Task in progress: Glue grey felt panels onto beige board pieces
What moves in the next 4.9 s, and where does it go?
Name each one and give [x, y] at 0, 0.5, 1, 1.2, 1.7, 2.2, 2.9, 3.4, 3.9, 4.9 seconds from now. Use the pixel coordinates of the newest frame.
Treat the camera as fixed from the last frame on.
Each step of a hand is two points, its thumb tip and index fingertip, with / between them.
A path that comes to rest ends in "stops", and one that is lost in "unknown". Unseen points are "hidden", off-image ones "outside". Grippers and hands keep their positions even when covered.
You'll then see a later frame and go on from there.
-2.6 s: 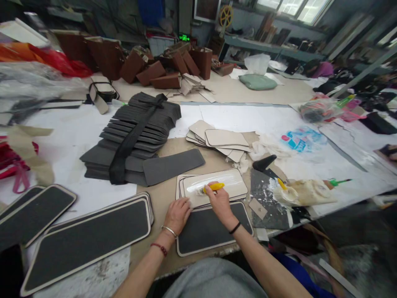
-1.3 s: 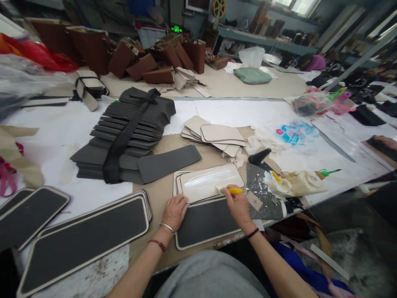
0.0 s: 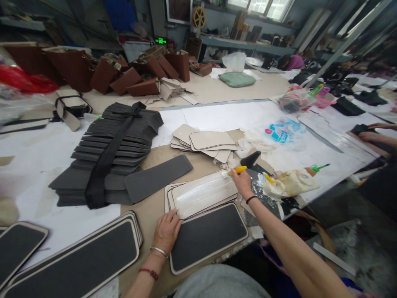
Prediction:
yellow-handled glue brush: [236, 171] [229, 190] [208, 194] [188, 192] [203, 180] [232, 192] [242, 168] [186, 167] [186, 165] [241, 172]
grey felt panel: [159, 178] [159, 178] [159, 178] [159, 178] [159, 178] [159, 178] [159, 178] [161, 176] [161, 173] [201, 189]
left hand: [180, 221]/[179, 222] [180, 221]/[181, 219] [180, 221]/[180, 220] [180, 221]/[180, 219] [180, 220]/[180, 220] [180, 221]/[181, 219] [180, 222]/[179, 220] [136, 191]/[135, 193] [140, 186]/[143, 189] [169, 199]/[166, 204]
right hand: [232, 169]/[232, 171] [227, 186]/[226, 187] [201, 194]/[201, 195] [184, 191]/[184, 193] [201, 179]/[202, 180] [228, 191]/[227, 192] [237, 167]/[238, 170] [185, 172]/[187, 168] [186, 170]/[187, 167] [232, 176]/[240, 181]

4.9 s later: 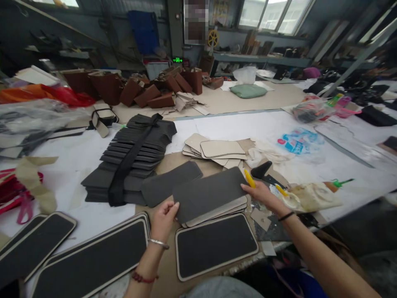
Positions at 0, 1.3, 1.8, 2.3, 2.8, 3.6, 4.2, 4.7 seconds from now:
yellow-handled glue brush: [251, 181] [243, 190] [243, 189] [249, 188] [249, 189] [265, 234] [262, 234] [258, 232]
grey felt panel: [210, 195] [213, 200] [213, 200] [215, 200] [212, 201] [216, 243] stops
beige board piece: [217, 212] [217, 212] [217, 212] [216, 199] [215, 200] [217, 245] stops
left hand: [180, 201]/[176, 206] [186, 210]/[183, 209] [186, 207]/[181, 209] [187, 204]/[185, 210] [187, 204]/[184, 209] [182, 250]/[180, 255] [184, 250]/[178, 255] [182, 249]/[175, 253]
right hand: [241, 184]/[249, 190] [240, 193]/[244, 195] [240, 193]/[244, 194] [240, 192]/[244, 197] [240, 194]/[245, 197] [253, 235]/[257, 239] stops

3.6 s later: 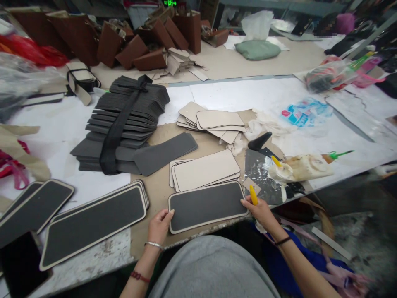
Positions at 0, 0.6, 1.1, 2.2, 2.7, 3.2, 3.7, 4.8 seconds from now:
yellow-handled glue brush: [254, 199] [252, 199] [248, 197] [249, 195] [236, 170] [205, 162] [243, 152] [193, 164]
left hand: [175, 211]/[174, 215] [178, 211]/[173, 215] [177, 211]/[171, 213] [173, 211]/[170, 213] [176, 197]/[177, 194] [183, 192]/[185, 187] stops
right hand: [242, 200]/[246, 203] [242, 200]/[245, 203] [241, 200]/[244, 203] [241, 200]/[244, 201] [231, 165]/[227, 173] [200, 162]/[202, 163] [238, 152]/[239, 153] [187, 165]/[188, 166]

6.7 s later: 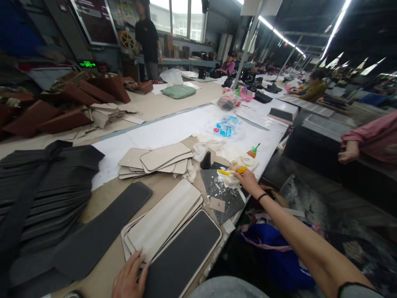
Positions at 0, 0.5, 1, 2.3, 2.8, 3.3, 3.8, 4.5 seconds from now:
yellow-handled glue brush: [239, 171] [236, 182] [218, 194] [162, 229] [171, 216] [171, 194] [192, 183] [173, 200]
right hand: [234, 172]/[236, 174] [231, 183]/[232, 183] [212, 196]/[214, 195] [152, 236]/[154, 236] [162, 220]/[167, 219] [165, 197]/[167, 196] [187, 185]/[190, 186] [161, 204]/[168, 204]

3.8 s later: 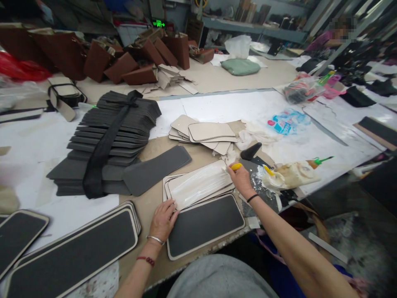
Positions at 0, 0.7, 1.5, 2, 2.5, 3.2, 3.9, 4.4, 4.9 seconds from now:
yellow-handled glue brush: [233, 167] [214, 174] [210, 161] [184, 153] [183, 154] [187, 142] [230, 158] [233, 170] [234, 173]
grey felt panel: [158, 171] [158, 171] [158, 171] [156, 167] [155, 163] [146, 149] [181, 160] [202, 183] [203, 184]
grey felt panel: hidden hidden hidden hidden [128, 167] [154, 159] stops
left hand: [177, 211]/[177, 206] [177, 211]/[178, 207] [177, 211]/[179, 207] [139, 185]/[129, 183] [133, 171]/[133, 175] [112, 162]/[111, 154] [150, 169]/[151, 167] [178, 197]/[173, 207] [180, 199]/[175, 207]
right hand: [229, 167]/[229, 169] [204, 173]/[207, 175] [202, 160]/[204, 164] [183, 159]/[186, 155] [183, 160]/[187, 156] [181, 149]/[186, 148] [220, 161]/[222, 165] [231, 174]/[233, 175] [230, 177]/[234, 180]

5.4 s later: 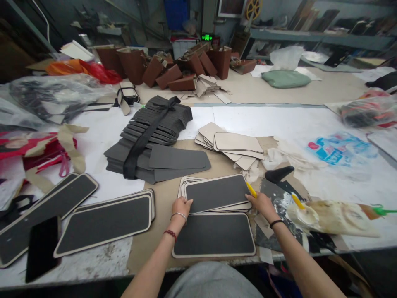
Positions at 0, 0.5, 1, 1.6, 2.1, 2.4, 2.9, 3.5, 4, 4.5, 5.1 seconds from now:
yellow-handled glue brush: [252, 191] [256, 191] [256, 189] [256, 190] [263, 191] [261, 193] [260, 197] [271, 217] [272, 252] [267, 254] [265, 251]
grey felt panel: [217, 193] [217, 194] [218, 194] [218, 194] [220, 193] [218, 194] [216, 196] [215, 207] [212, 234] [211, 240] [211, 238]
beige board piece: [217, 194] [217, 194] [217, 194] [217, 194] [220, 194] [218, 195] [215, 196] [215, 208] [212, 235] [211, 240] [211, 239]
left hand: [192, 201]/[187, 207] [192, 200]/[187, 207] [192, 200]/[187, 206] [192, 200]/[187, 205] [189, 196]/[186, 199] [190, 195]/[184, 200] [190, 193]/[187, 199] [183, 203]/[182, 205] [179, 231]/[179, 233] [181, 235]/[173, 245] [181, 233]/[175, 243]
right hand: [248, 195]/[252, 200] [249, 196]/[253, 197] [249, 194]/[252, 195] [249, 195]/[254, 199] [250, 193]/[257, 198] [248, 197]/[255, 201] [247, 200]/[254, 204] [254, 218]/[261, 221] [255, 247]/[262, 254] [252, 251]/[258, 255] [250, 249]/[256, 255]

